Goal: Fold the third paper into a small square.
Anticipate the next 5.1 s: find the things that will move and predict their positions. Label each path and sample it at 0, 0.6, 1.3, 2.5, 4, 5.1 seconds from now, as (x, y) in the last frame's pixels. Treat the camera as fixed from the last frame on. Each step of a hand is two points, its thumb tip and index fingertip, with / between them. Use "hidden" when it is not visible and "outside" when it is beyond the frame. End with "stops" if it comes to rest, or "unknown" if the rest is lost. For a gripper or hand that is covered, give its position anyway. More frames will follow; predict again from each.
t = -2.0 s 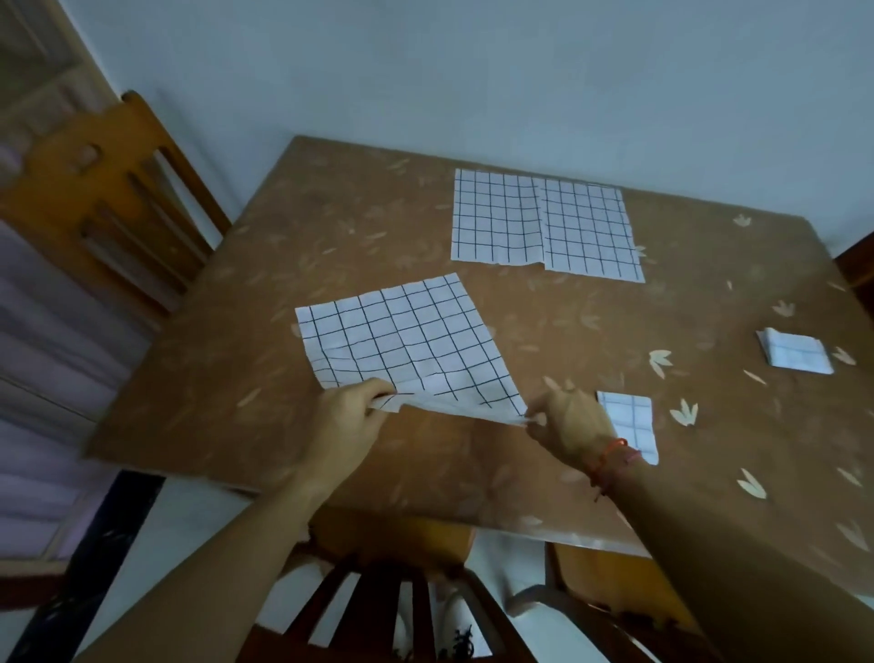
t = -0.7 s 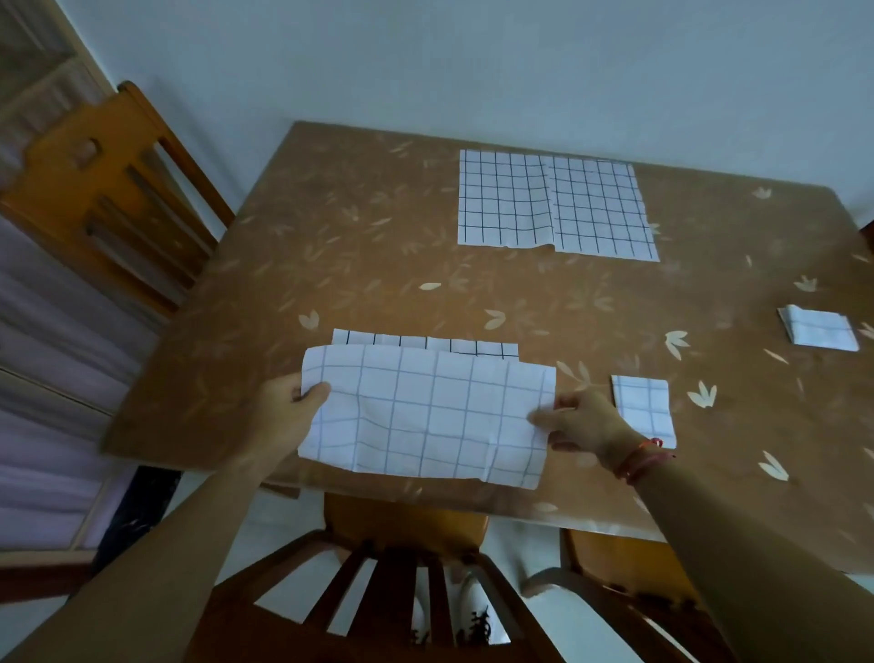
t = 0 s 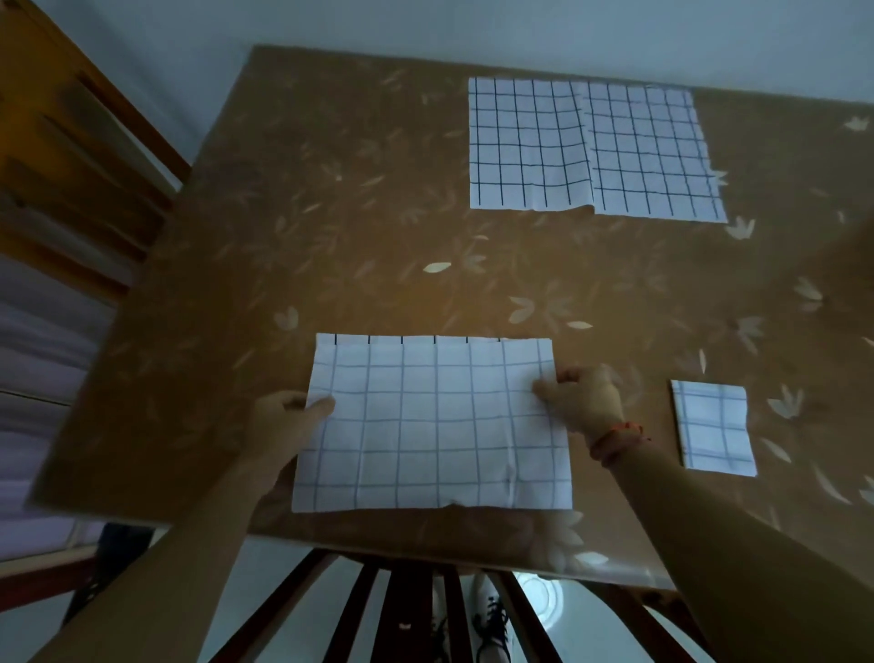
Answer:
left hand: (334, 398)/(330, 412) (326, 403)/(317, 401) (313, 454)/(299, 431) (303, 480)/(289, 454) (409, 554)/(404, 492) (341, 561)/(314, 487)
right hand: (534, 381)/(548, 381) (542, 449)/(557, 458) (527, 476)/(545, 478) (543, 461)/(562, 485) (409, 558)/(433, 490) (508, 570)/(543, 496)

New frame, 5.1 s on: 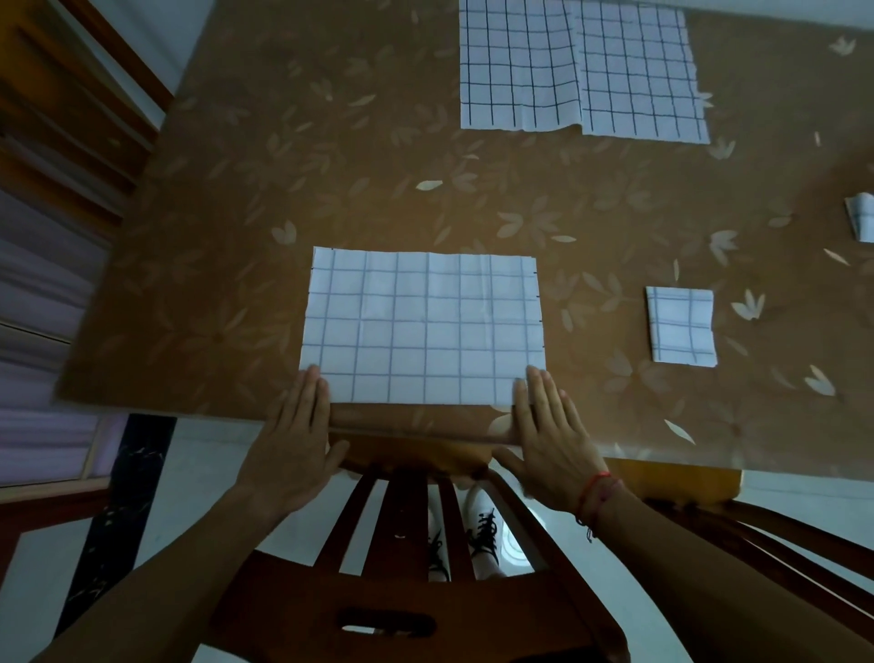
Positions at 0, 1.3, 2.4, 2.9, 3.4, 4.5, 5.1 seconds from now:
white grid-patterned paper: (425, 327) (425, 326) (465, 329) (449, 345) (443, 344) stops
left hand: (347, 440)/(319, 381) (470, 439)/(452, 383) (444, 403)/(451, 376) (406, 412)/(431, 389) (376, 393)/(381, 392) (361, 361)/(352, 350) (388, 355)/(370, 314)
right hand: (494, 441)/(526, 385) (540, 401)/(541, 400) (552, 403)/(567, 407) (579, 438)/(612, 405) (559, 419)/(567, 409) (501, 346)/(518, 341) (502, 344)/(516, 333)

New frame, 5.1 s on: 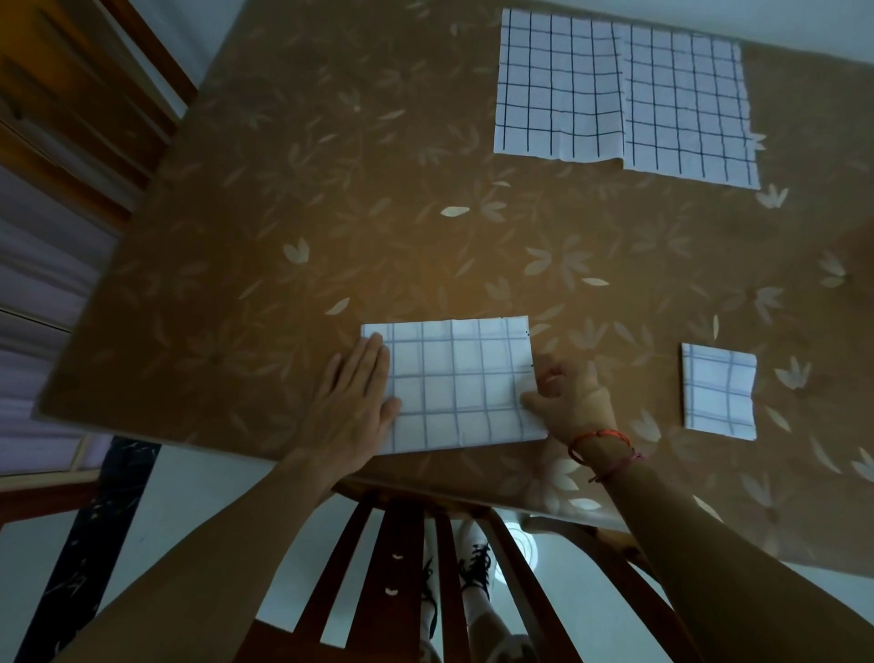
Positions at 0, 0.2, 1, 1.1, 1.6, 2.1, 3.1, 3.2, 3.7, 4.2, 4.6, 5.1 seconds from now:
white grid-patterned paper: (452, 384) (450, 385) (452, 382) (452, 384) (448, 384) (450, 384) (450, 382) (450, 382) (459, 394) (453, 414) (464, 427) (458, 404)
left hand: (396, 396)/(381, 348) (396, 397)/(381, 348) (398, 397)/(381, 349) (398, 398)/(381, 350) (397, 398)/(379, 351) (431, 443)/(423, 409) (417, 444)/(427, 440) (417, 444)/(426, 439) (430, 457)/(445, 407) (446, 472)/(466, 449) (414, 478)/(427, 461) (399, 462)/(407, 446)
right hand: (522, 395)/(538, 383) (510, 385)/(534, 360) (395, 467)/(423, 400) (421, 464)/(453, 398) (489, 465)/(525, 405) (492, 462)/(526, 408) (528, 443)/(519, 414) (528, 439)/(521, 415) (511, 468)/(522, 468) (501, 508)/(510, 452) (518, 518)/(551, 496) (550, 479)/(559, 455)

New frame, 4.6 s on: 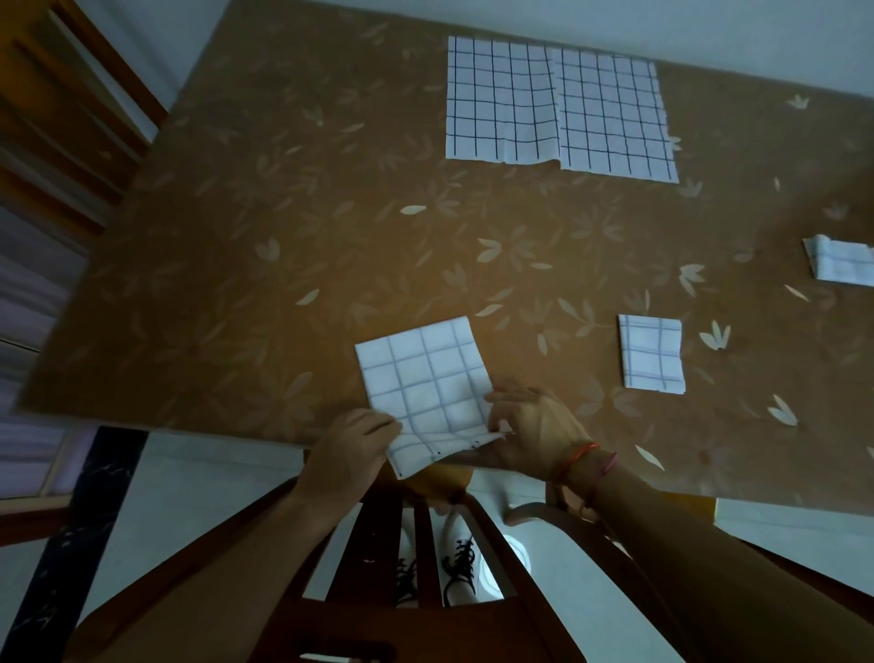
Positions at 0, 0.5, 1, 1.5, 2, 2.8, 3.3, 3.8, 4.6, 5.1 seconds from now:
white grid-patterned paper: (426, 392) (423, 378) (421, 370) (420, 372) (420, 371) (421, 370) (419, 370) (431, 366) (416, 373) (419, 371)
left hand: (383, 442)/(395, 428) (369, 430)/(376, 415) (369, 397)/(367, 415) (368, 381)/(367, 393) (370, 373)/(355, 367) (398, 385)/(396, 352) (390, 387)/(377, 346) (388, 383)/(377, 348) (378, 390)/(364, 347) (382, 391)/(377, 339)
right hand: (474, 463)/(506, 448) (511, 444)/(519, 423) (473, 377)/(478, 380) (469, 375)/(478, 373) (465, 369)/(475, 365) (465, 368)/(474, 365) (465, 341)/(482, 324) (387, 393)/(396, 352) (452, 380)/(472, 342) (448, 342)/(439, 311)

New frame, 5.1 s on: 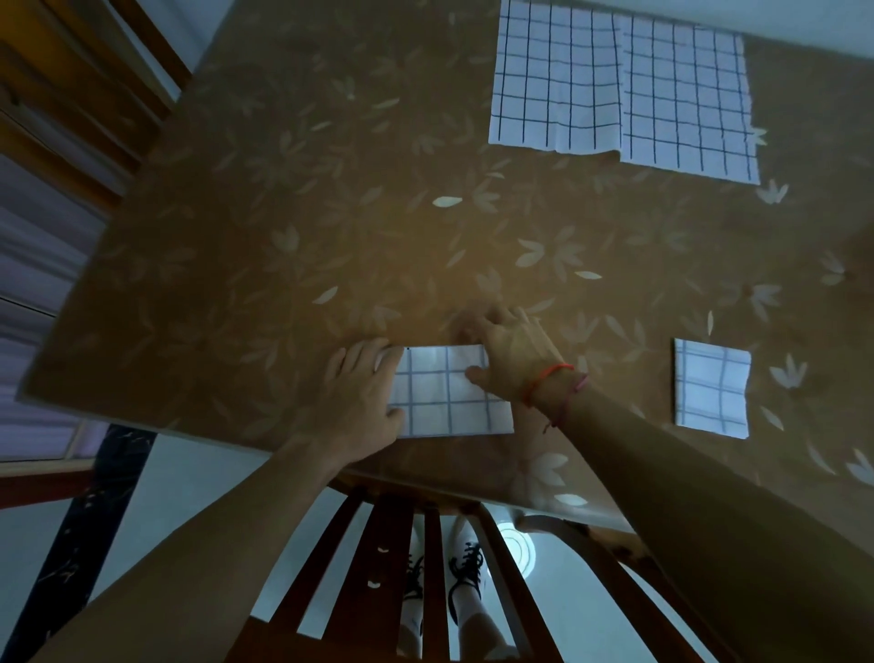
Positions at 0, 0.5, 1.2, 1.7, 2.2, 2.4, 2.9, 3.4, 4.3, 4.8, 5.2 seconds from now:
white grid-patterned paper: (441, 391) (444, 394) (472, 387) (482, 413) (479, 398) (483, 403) (482, 390) (482, 389) (482, 390) (479, 391) (489, 381)
left hand: (399, 410)/(397, 350) (403, 410)/(401, 346) (407, 428)/(425, 388) (432, 464)/(449, 435) (440, 458)/(452, 427) (445, 441)/(448, 415) (437, 394)/(437, 388) (445, 389)/(441, 375) (445, 395)/(460, 369) (448, 400)/(454, 363) (447, 400)/(453, 362)
right hand: (476, 364)/(469, 325) (498, 394)/(464, 360) (517, 389)/(498, 393) (520, 429)/(502, 418) (534, 485)/(529, 453) (515, 456)/(511, 435) (517, 385)/(518, 389) (512, 378)/(520, 398) (506, 374)/(520, 396) (494, 369)/(509, 355) (455, 402)/(468, 360)

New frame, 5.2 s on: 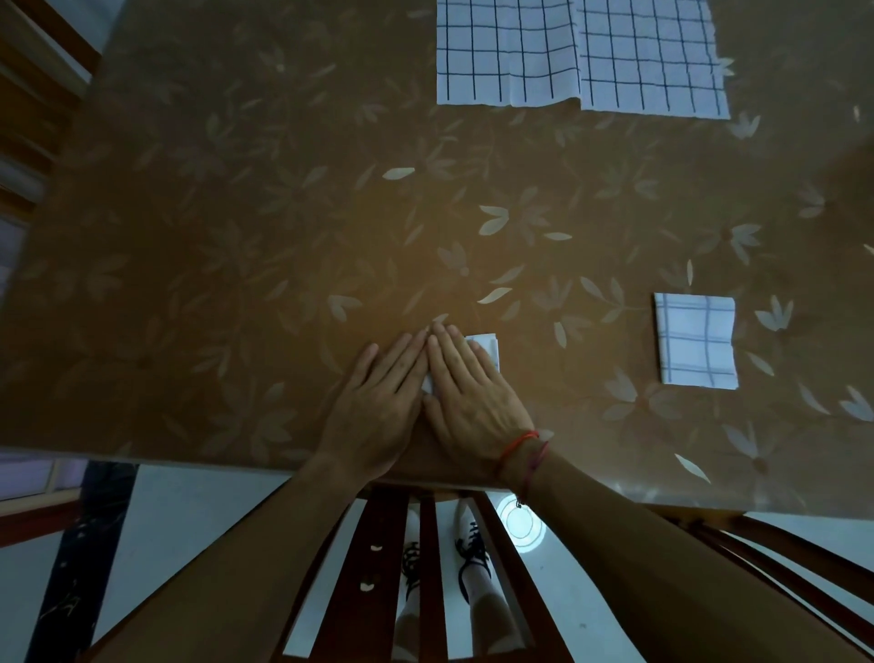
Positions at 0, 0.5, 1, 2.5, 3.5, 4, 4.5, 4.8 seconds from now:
white grid-patterned paper: (462, 361) (453, 373) (454, 373) (420, 353) (235, 346) (251, 321) (264, 321) (265, 318)
left hand: (418, 387)/(420, 345) (416, 389)/(418, 343) (419, 386)/(423, 343) (412, 340)/(403, 314) (176, 340)/(170, 324) (212, 320)/(213, 308) (228, 320)/(226, 308) (229, 311)/(227, 302)
right hand: (426, 387)/(437, 341) (471, 393)/(487, 341) (479, 392)/(495, 347) (479, 346)/(472, 329) (286, 344)/(300, 350) (281, 325)/(292, 321) (294, 325)/(305, 315) (299, 320)/(305, 310)

